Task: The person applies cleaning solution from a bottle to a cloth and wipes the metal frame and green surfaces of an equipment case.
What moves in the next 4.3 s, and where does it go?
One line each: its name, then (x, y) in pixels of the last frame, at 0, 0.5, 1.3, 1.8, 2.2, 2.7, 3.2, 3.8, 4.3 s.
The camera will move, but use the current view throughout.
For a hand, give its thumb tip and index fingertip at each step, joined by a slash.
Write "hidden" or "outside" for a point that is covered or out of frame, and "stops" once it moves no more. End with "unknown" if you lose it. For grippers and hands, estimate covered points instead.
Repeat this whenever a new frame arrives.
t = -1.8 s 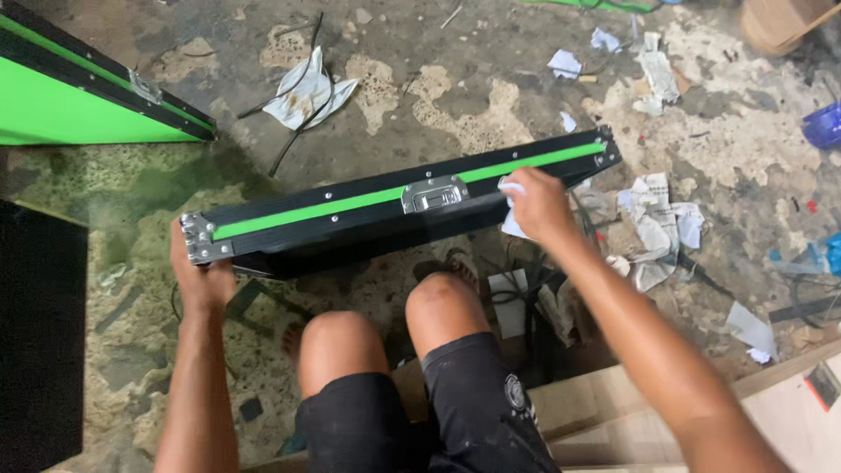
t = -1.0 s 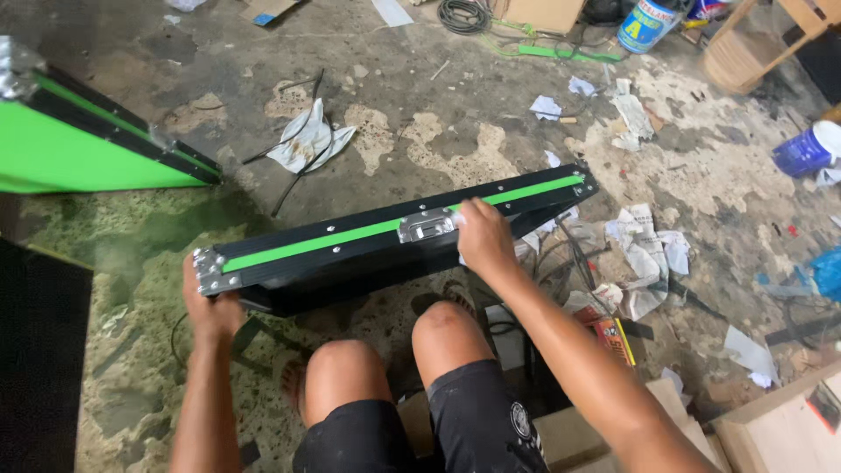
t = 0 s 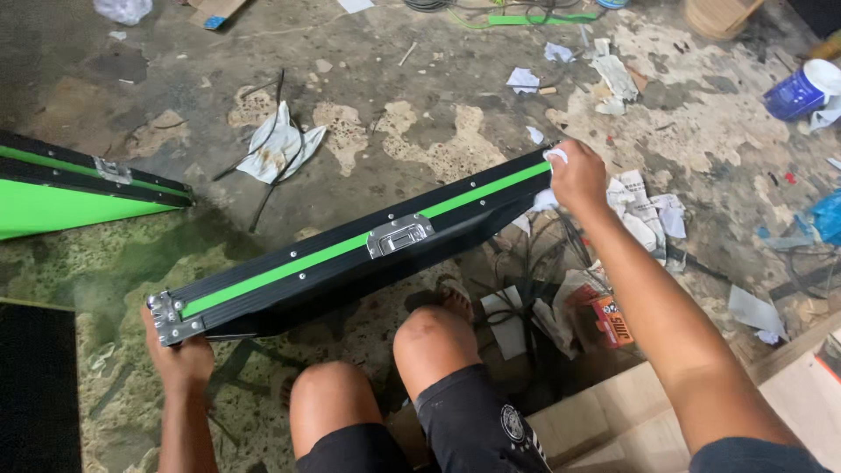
green and black equipment case: (365, 258) (354, 255) (368, 229) (366, 200) (369, 195) (369, 195) (374, 198) (401, 189) (404, 187)
white wiping cloth: (552, 173) (487, 211) (496, 200) (471, 165) (475, 145) (465, 149) (479, 160) (508, 95) (505, 93)
left hand: (181, 314)/(177, 303) (128, 307)/(149, 296) (278, 261)/(235, 217) (393, 169)/(346, 146) (391, 171)/(352, 145) (390, 173)/(352, 145) (395, 171)/(356, 146) (451, 185)/(467, 156) (492, 170)/(496, 143)
right hand: (553, 155)/(557, 152) (497, 207)/(503, 193) (511, 188)/(515, 184) (485, 151)/(488, 155) (482, 139)/(487, 137) (465, 140)/(469, 138) (497, 137)/(500, 132) (504, 93)/(509, 97) (502, 93)/(506, 94)

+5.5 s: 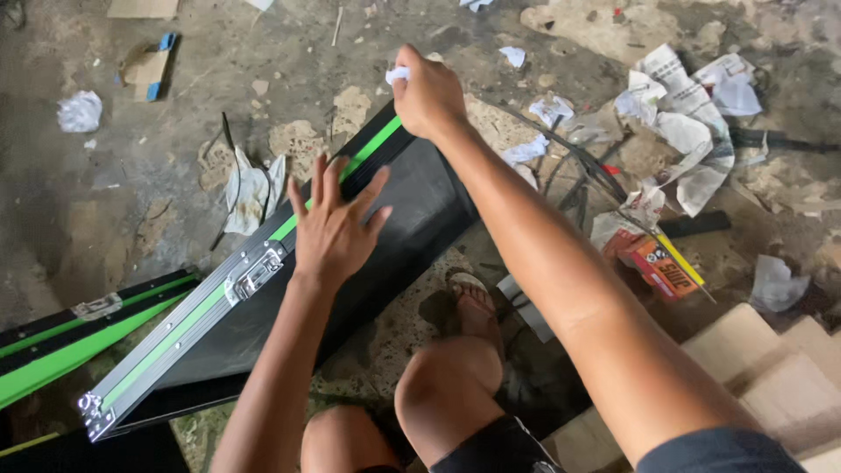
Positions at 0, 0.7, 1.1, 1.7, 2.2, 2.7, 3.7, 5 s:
green and black equipment case: (300, 260) (304, 250) (303, 252) (292, 289) (319, 349) (415, 345) outside outside
white wiping cloth: (398, 75) (403, 65) (402, 68) (389, 133) (465, 136) hidden hidden outside
left hand: (387, 209)/(386, 170) (373, 210)/(375, 174) (374, 206)/(376, 168) (344, 205)/(316, 172) (251, 330)/(257, 349) unknown
right hand: (397, 72)/(402, 75) (402, 64)/(407, 67) (400, 65)/(406, 69) (366, 178)/(363, 165) (464, 139)/(465, 141) (499, 201)/(516, 194) (656, 296)/(660, 285) outside

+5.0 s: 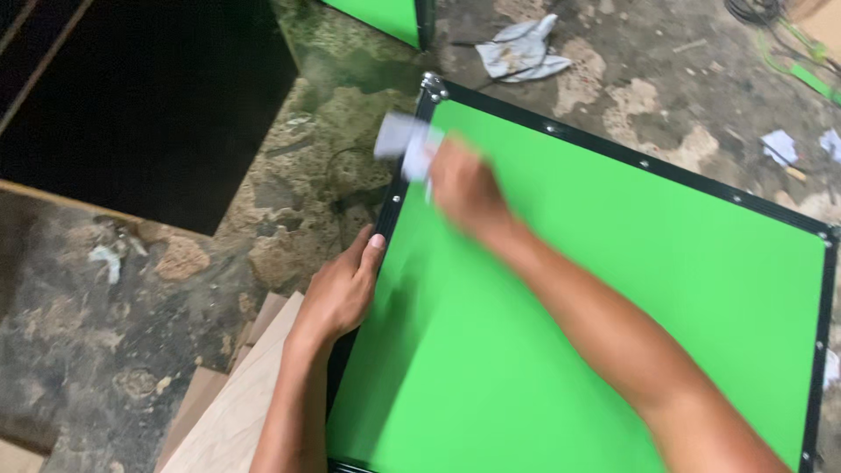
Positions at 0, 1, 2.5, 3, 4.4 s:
green and black equipment case: (578, 335) (599, 317) (606, 311) stops
white wiping cloth: (410, 147) (570, 134) (570, 131) (591, 142) (567, 136)
left hand: (380, 239)/(371, 231) (430, 254)/(388, 223) (442, 259)/(397, 219) (434, 259)/(394, 219) (439, 265)/(393, 220)
right hand: (427, 179)/(429, 182) (572, 151)/(562, 145) (579, 152)/(566, 146) (598, 161)/(582, 154) (571, 144)/(568, 145)

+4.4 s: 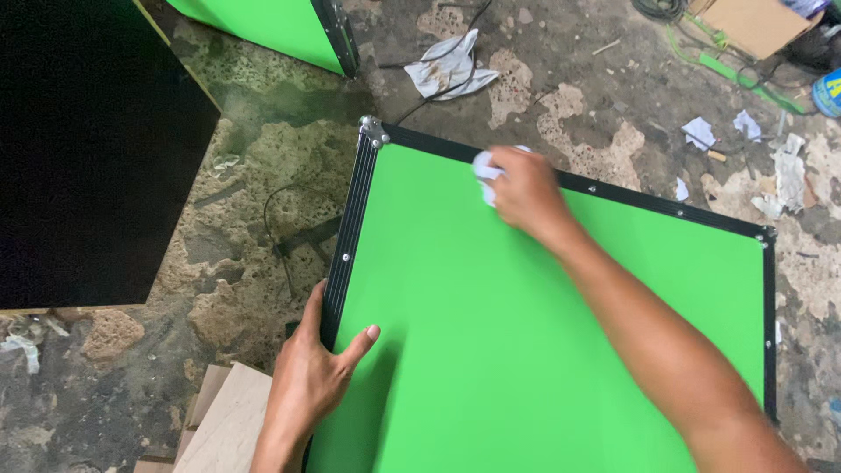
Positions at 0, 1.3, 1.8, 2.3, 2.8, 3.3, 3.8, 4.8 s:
green and black equipment case: (541, 352) (549, 353) (567, 354) (561, 352) (556, 356) stops
white wiping cloth: (490, 171) (548, 191) (568, 196) (556, 193) (557, 197) stops
left hand: (372, 330)/(321, 283) (461, 204)/(472, 180) (463, 197)/(470, 183) (451, 186)/(462, 163) (481, 181)/(474, 159) (461, 184)/(467, 163) (471, 181)/(465, 156) (490, 182)/(471, 157)
right hand: (495, 178)/(492, 180) (537, 208)/(544, 203) (553, 212)/(560, 208) (542, 212)/(551, 205) (544, 212)/(554, 204) (539, 214)/(549, 206) (536, 211)/(546, 204) (543, 214)/(553, 206)

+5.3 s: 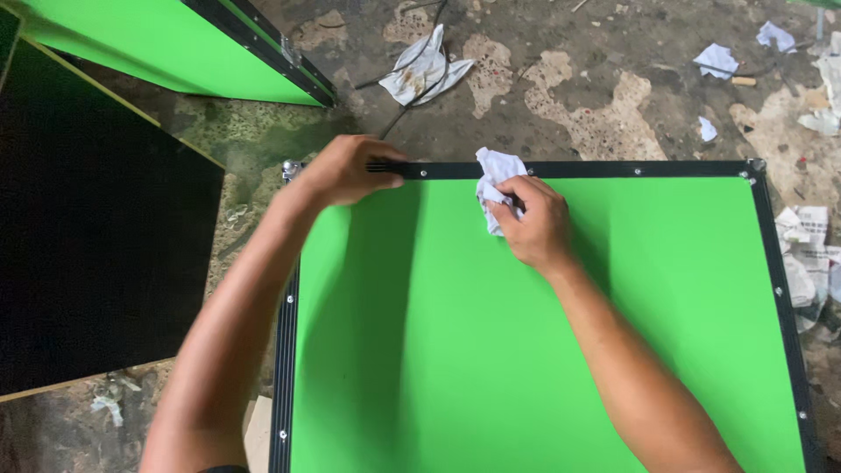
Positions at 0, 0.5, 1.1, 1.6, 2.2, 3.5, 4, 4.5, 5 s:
left hand: (411, 181)/(407, 164) (411, 158)/(383, 172) (412, 177)/(408, 166) (417, 155)/(403, 164) (411, 173)/(397, 172) (405, 178)/(401, 176) (368, 171)/(366, 169) (400, 200)/(403, 179) (410, 215)/(408, 189)

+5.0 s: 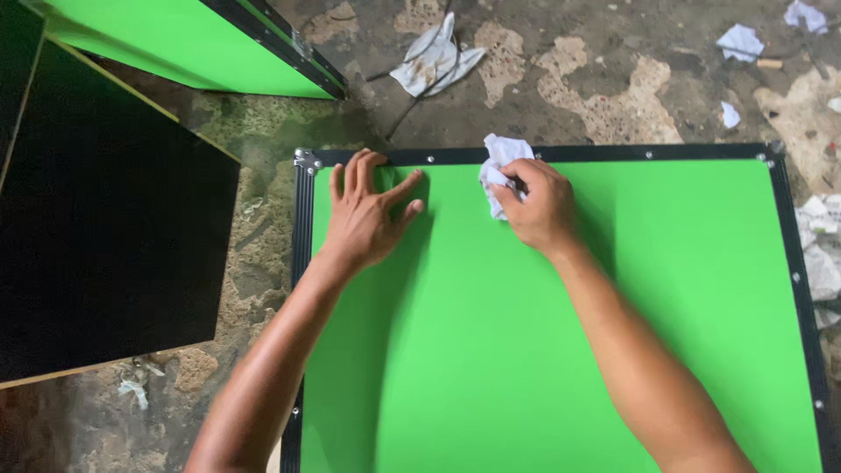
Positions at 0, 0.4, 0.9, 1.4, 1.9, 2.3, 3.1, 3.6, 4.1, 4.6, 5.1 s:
green and black equipment case: (549, 338) (544, 336) (545, 338) (539, 337) (532, 334) (543, 337) (542, 346) (540, 347) (515, 345) (543, 348) (532, 346)
white wiping cloth: (503, 171) (499, 171) (504, 169) (501, 169) (474, 140) (475, 142) (517, 149) (548, 150) (628, 151) (530, 166) (524, 159)
left hand: (417, 202)/(415, 177) (420, 199)/(418, 174) (453, 191)/(437, 142) (397, 151)/(374, 124) (385, 136)/(378, 157) (398, 139)/(394, 159) (408, 144)/(399, 162) (412, 149)/(402, 160) (396, 151)/(387, 160) (510, 213)/(507, 166) (458, 249)/(457, 201)
right hand: (492, 184)/(500, 176) (491, 186)/(498, 175) (491, 184)/(500, 173) (496, 178)/(500, 164) (484, 148)/(477, 143) (485, 146)/(475, 143) (527, 153)/(523, 148) (555, 153)/(556, 151) (635, 152)/(642, 148) (509, 206)/(522, 165) (519, 180)/(512, 178)

